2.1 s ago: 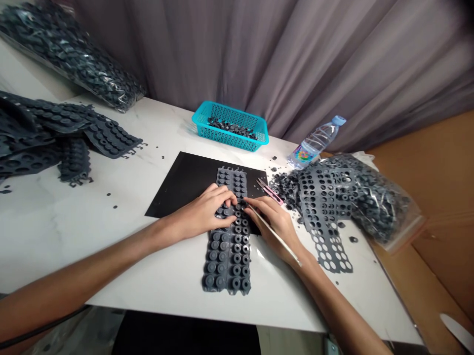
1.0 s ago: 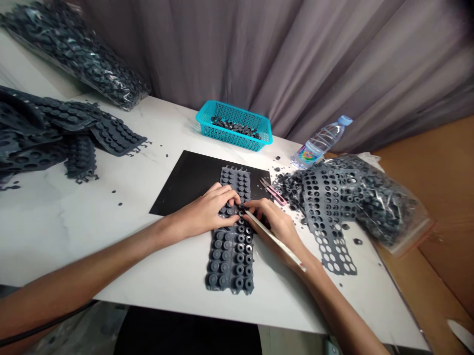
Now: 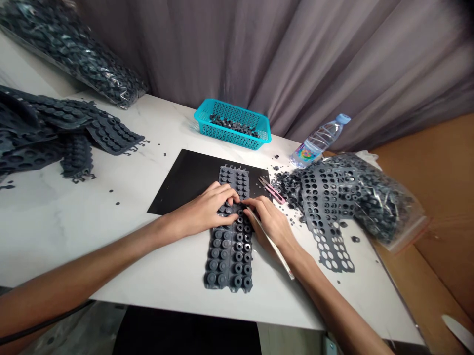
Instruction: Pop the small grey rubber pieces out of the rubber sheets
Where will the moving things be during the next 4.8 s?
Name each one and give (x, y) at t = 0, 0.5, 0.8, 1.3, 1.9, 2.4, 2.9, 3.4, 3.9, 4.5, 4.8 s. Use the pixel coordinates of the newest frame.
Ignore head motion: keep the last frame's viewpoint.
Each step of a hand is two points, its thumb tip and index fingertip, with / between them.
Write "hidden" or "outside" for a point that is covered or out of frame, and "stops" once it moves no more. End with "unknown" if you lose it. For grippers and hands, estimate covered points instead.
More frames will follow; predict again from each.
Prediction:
thin pale wooden stick: (272, 244) (303, 223) (286, 234) (284, 236) (279, 249) (288, 241) (285, 242) (281, 244) (280, 251) (293, 225) (312, 218)
right hand: (246, 210)/(243, 203) (284, 198)/(287, 185) (255, 213)/(254, 211) (255, 218)/(252, 216) (251, 213)/(248, 205) (257, 213)/(254, 205) (253, 221)/(251, 217) (251, 218)/(247, 208) (249, 215)/(247, 207) (279, 200)/(276, 195) (301, 197)/(303, 190)

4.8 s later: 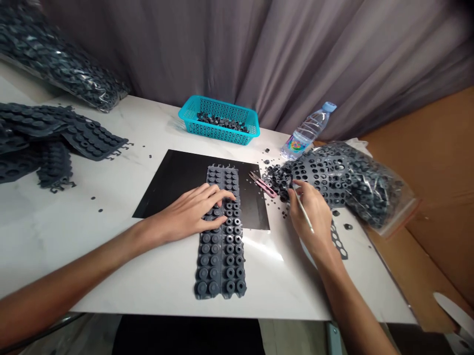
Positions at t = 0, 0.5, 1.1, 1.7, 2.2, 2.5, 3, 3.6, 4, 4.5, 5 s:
thin pale wooden stick: (303, 210) (282, 204) (276, 221) (272, 234) (292, 206) (279, 215) (272, 218) (264, 238) (276, 210) (268, 211) (265, 218)
left hand: (225, 216)/(234, 202) (226, 215)/(236, 198) (228, 217)/(235, 197) (227, 217)/(234, 197) (227, 216)/(233, 198) (221, 213)/(231, 197) (223, 214)/(228, 197) (223, 213)/(227, 198) (223, 214)/(227, 198) (223, 216)/(227, 191) (223, 215)/(228, 192)
right hand: (291, 190)/(294, 182) (251, 194)/(249, 191) (244, 209)/(243, 206) (240, 209)/(236, 200) (284, 184)/(282, 176) (253, 193)/(251, 185) (239, 206)/(237, 205) (232, 208)/(229, 200) (265, 181)/(264, 176) (240, 193)/(239, 190) (236, 200)/(232, 197)

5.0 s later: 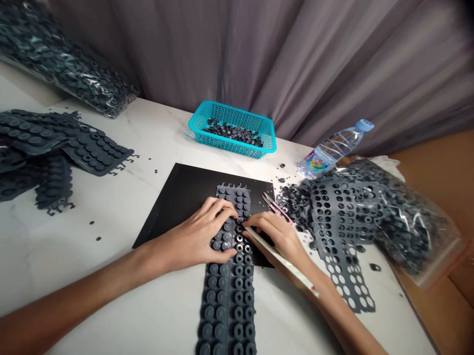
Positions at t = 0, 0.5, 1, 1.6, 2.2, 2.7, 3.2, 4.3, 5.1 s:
thin pale wooden stick: (282, 261) (282, 263) (278, 272) (315, 235) (295, 266) (290, 268) (288, 270) (290, 254) (283, 267)
right hand: (248, 233)/(244, 227) (248, 235)/(246, 230) (245, 232)/(242, 221) (297, 208)/(296, 204) (257, 239)/(256, 234) (254, 238)/(249, 224) (253, 236)/(248, 222) (256, 232)/(254, 228) (252, 226)/(249, 216)

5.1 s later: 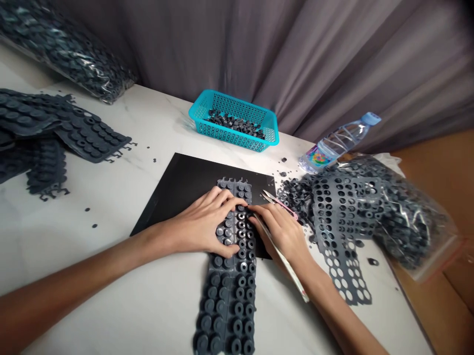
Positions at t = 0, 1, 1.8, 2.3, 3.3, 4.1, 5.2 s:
thin pale wooden stick: (283, 258) (290, 245) (280, 254) (304, 234) (280, 259) (294, 237) (281, 247)
left hand: (236, 245)/(246, 207) (235, 246)/(239, 209) (234, 247)/(241, 210) (236, 249)/(244, 211) (236, 250)/(241, 209) (239, 243)/(244, 210) (237, 219)/(244, 203)
right hand: (252, 218)/(250, 208) (258, 214)/(256, 212) (248, 220)/(244, 211) (275, 203)/(271, 196) (248, 220)/(246, 210) (264, 210)/(262, 202) (250, 214)/(245, 204)

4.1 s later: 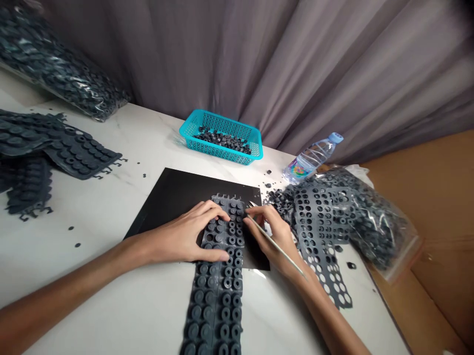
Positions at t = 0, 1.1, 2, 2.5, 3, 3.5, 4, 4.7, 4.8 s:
thin pale wooden stick: (276, 246) (265, 257) (281, 244) (275, 257) (276, 259) (272, 262) (272, 263) (278, 248) (275, 252)
left hand: (225, 254)/(230, 222) (224, 230)/(231, 215) (222, 233)/(231, 217) (223, 234)/(233, 219) (222, 234)/(233, 219) (223, 234)/(233, 219) (224, 235)/(231, 220) (222, 235)/(239, 212) (223, 236)/(238, 214)
right hand: (249, 221)/(248, 214) (237, 226)/(232, 216) (255, 219)/(254, 213) (243, 235)/(241, 231) (244, 234)/(243, 231) (240, 233)/(237, 223) (240, 230)/(238, 220) (252, 221)/(251, 214) (247, 225)/(247, 223)

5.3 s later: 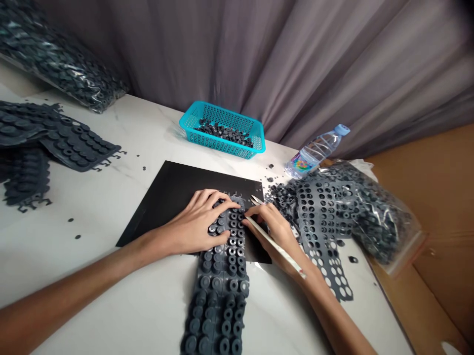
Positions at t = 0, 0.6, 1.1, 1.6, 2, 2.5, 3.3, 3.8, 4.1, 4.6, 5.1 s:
thin pale wooden stick: (276, 247) (271, 250) (290, 224) (271, 242) (271, 242) (268, 252) (275, 240) (272, 243) (270, 249) (274, 239) (279, 232)
right hand: (247, 221)/(247, 218) (245, 218)/(244, 208) (279, 200)/(277, 193) (243, 220)/(241, 218) (241, 222)/(242, 218) (240, 218)/(237, 209) (246, 217)/(246, 209) (243, 222)/(241, 218) (241, 220)/(237, 210) (255, 204)/(253, 197) (255, 209)/(254, 195)

